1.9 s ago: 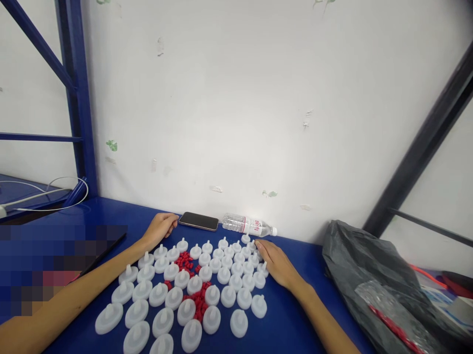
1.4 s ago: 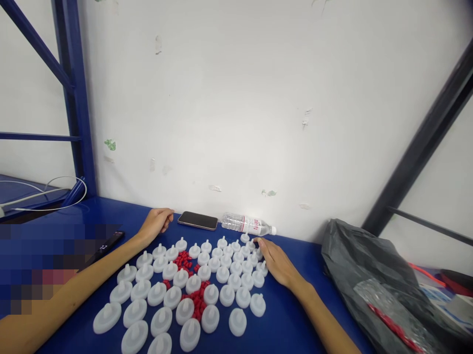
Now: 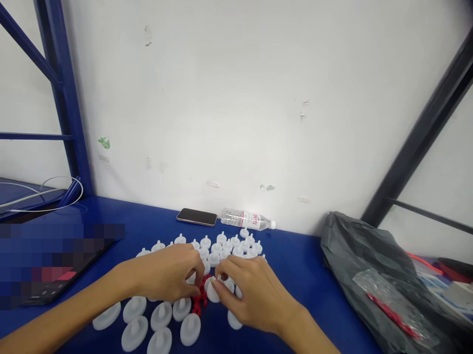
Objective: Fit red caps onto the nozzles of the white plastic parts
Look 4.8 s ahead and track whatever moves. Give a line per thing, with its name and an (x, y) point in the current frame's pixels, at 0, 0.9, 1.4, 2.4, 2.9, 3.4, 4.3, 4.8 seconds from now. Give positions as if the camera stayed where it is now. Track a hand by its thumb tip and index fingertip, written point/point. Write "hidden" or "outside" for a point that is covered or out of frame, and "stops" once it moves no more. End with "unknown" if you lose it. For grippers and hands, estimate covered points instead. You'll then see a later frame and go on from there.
white plastic nozzle part: (213, 289) (214, 283) (219, 256) (229, 260) (229, 260) (253, 246) (286, 226) (279, 249)
small red cap: hidden hidden hidden hidden hidden hidden (277, 220) (281, 242)
left hand: (192, 292)/(199, 297) (193, 292)/(198, 306) (212, 259)/(208, 262) (227, 262)/(219, 266) (225, 258)/(218, 252) (225, 285)/(229, 287) (227, 272)/(215, 288) (197, 317)/(202, 322)
right hand: (215, 282)/(217, 283) (216, 273)/(220, 278) (223, 257)/(217, 257) (218, 257)/(217, 249) (220, 255)/(221, 250) (216, 267)/(213, 272) (272, 221)/(272, 223) (276, 231)/(276, 234)

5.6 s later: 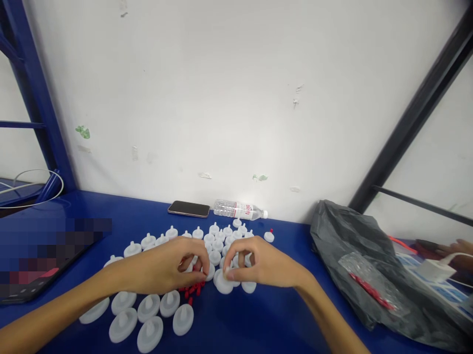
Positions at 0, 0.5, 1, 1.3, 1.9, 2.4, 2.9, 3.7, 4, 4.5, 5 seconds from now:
white plastic nozzle part: (224, 281) (221, 252) (219, 254) (219, 249) (210, 255) (268, 243) (269, 247) (272, 254) (272, 254) (272, 254) hidden
white plastic nozzle part: (220, 278) (220, 278) (220, 278) (220, 278) (220, 278) (220, 278) (220, 278) (221, 259) (227, 259) (225, 258) (228, 252)
small red cap: hidden hidden hidden (210, 256) (248, 242) (267, 235) (269, 239) (272, 247) (272, 247) (272, 247) hidden
small red cap: hidden hidden hidden hidden hidden hidden hidden (198, 282) (209, 266) (212, 254) (214, 252)
left hand: (208, 279)/(204, 282) (213, 235)/(212, 240) (213, 245)/(210, 250) (212, 261)/(219, 228) (215, 270)/(225, 256) (209, 266)/(208, 270) (202, 266)/(201, 273) (193, 292)/(197, 303) (207, 267)/(207, 272) (212, 252)/(213, 257) (216, 253)/(215, 254)
right hand: (224, 278)/(225, 276) (210, 254)/(216, 244) (205, 256)/(218, 248) (213, 249)/(209, 252) (210, 254)/(202, 261) (267, 238)/(266, 240) (236, 255)/(237, 250) (222, 258)/(226, 260) (217, 260)/(217, 257) (208, 273)/(221, 259) (209, 263)/(219, 250)

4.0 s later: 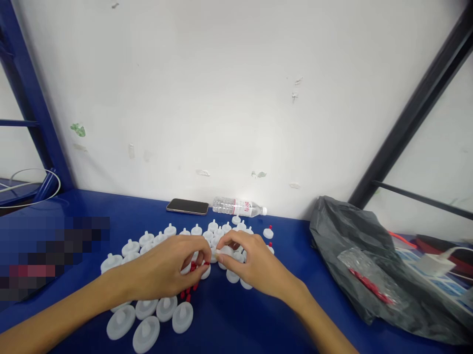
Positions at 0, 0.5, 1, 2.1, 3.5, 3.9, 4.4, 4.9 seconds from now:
white plastic nozzle part: (224, 256) (222, 255) (225, 250) (248, 221) (288, 246) stops
white plastic nozzle part: (205, 270) (205, 270) (205, 270) (205, 270) (230, 237) (235, 238) (231, 240) (224, 245)
small red cap: (206, 264) (209, 251) (211, 250) (239, 220) (293, 240) stops
left hand: (205, 265)/(204, 270) (210, 250)/(210, 254) (213, 250)/(213, 251) (202, 244)/(195, 260) (207, 252)/(211, 248) (189, 282)/(191, 289) (199, 263)/(199, 270) (209, 241)/(214, 249)
right hand: (215, 257)/(215, 255) (205, 270)/(219, 257) (206, 261)/(216, 248) (245, 222)/(238, 219) (226, 243)/(225, 230) (228, 241)/(227, 234) (226, 245)/(223, 238) (221, 249)/(216, 242)

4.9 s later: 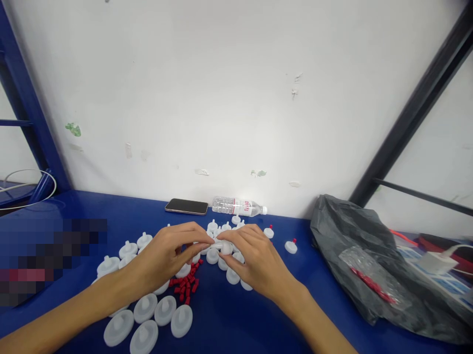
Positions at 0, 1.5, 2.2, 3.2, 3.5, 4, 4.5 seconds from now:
white plastic nozzle part: (225, 247) (216, 254) (275, 211) (275, 244) hidden hidden hidden
white plastic nozzle part: (246, 283) (246, 283) (246, 283) (246, 283) (248, 280) (247, 262) (242, 264)
small red cap: hidden (205, 255) (266, 210) hidden hidden hidden hidden
left hand: (209, 243)/(214, 250) (200, 250)/(190, 267) unknown
right hand: (222, 250)/(216, 243) (217, 255)/(211, 251) (265, 212)/(262, 210) (263, 229)/(262, 235) (249, 283)/(247, 271) (245, 257)/(247, 258) (234, 265)/(240, 262)

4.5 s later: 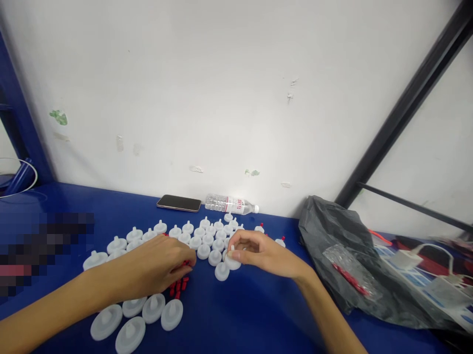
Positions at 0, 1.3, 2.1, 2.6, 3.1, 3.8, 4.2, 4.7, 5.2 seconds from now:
white plastic nozzle part: (233, 259) (215, 252) (211, 252) (238, 230) (257, 267) (259, 263) stops
white plastic nozzle part: (238, 253) (238, 253) (238, 253) (238, 253) (238, 253) (238, 253) (238, 253) (229, 247) (217, 257)
small red cap: (186, 264) (206, 253) (219, 239) (226, 231) (251, 260) (263, 255) stops
left hand: (185, 263)/(182, 276) (197, 253)/(206, 252) (199, 252)/(193, 267) (197, 255)/(195, 265) (182, 274)/(180, 289) (195, 257)/(195, 263) (198, 254)/(199, 260) (198, 248)/(210, 248) (203, 251)/(209, 255)
right hand: (224, 260)/(230, 258) (197, 263)/(205, 247) (205, 259)/(199, 244) (232, 231)/(224, 230) (245, 270)/(252, 269) (261, 244)/(260, 242) (242, 250)/(241, 252) (221, 247)/(221, 248) (201, 264)/(209, 250)

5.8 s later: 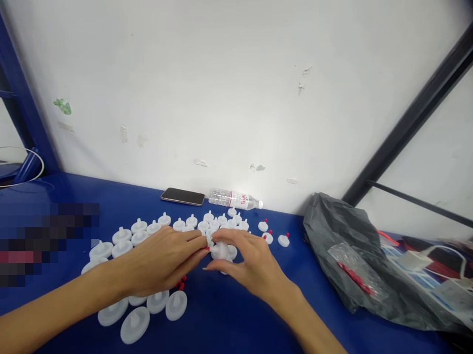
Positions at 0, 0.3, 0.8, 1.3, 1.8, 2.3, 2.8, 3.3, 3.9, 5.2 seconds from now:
white plastic nozzle part: (220, 252) (219, 253) (246, 226) (250, 244) (249, 254) (249, 254) (249, 254) (249, 254) (249, 254) hidden
white plastic nozzle part: (226, 266) (226, 266) (226, 266) (226, 266) (226, 266) (226, 266) (226, 266) (223, 271) (221, 252) (216, 245)
small red cap: (208, 250) (219, 240) (236, 223) (252, 237) (251, 247) (251, 247) hidden hidden hidden hidden
small red cap: hidden hidden hidden hidden hidden hidden hidden (182, 270) hidden (206, 240)
left hand: (203, 249)/(197, 261) (191, 250)/(197, 263) (200, 244)/(199, 254) (185, 272)/(182, 281) (187, 268)/(184, 282) (189, 272)/(183, 282) (180, 281)/(185, 292) (178, 281)/(183, 291) (201, 239)/(197, 247) (205, 239)/(208, 242)
right hand: (204, 261)/(209, 240) (202, 264)/(201, 237) (238, 223)/(234, 222) (250, 240)/(250, 242) (285, 210)/(286, 230) (279, 215)/(283, 233) (235, 233)/(238, 240) (222, 272)/(222, 269) (213, 253)/(217, 243) (211, 254)/(209, 235)

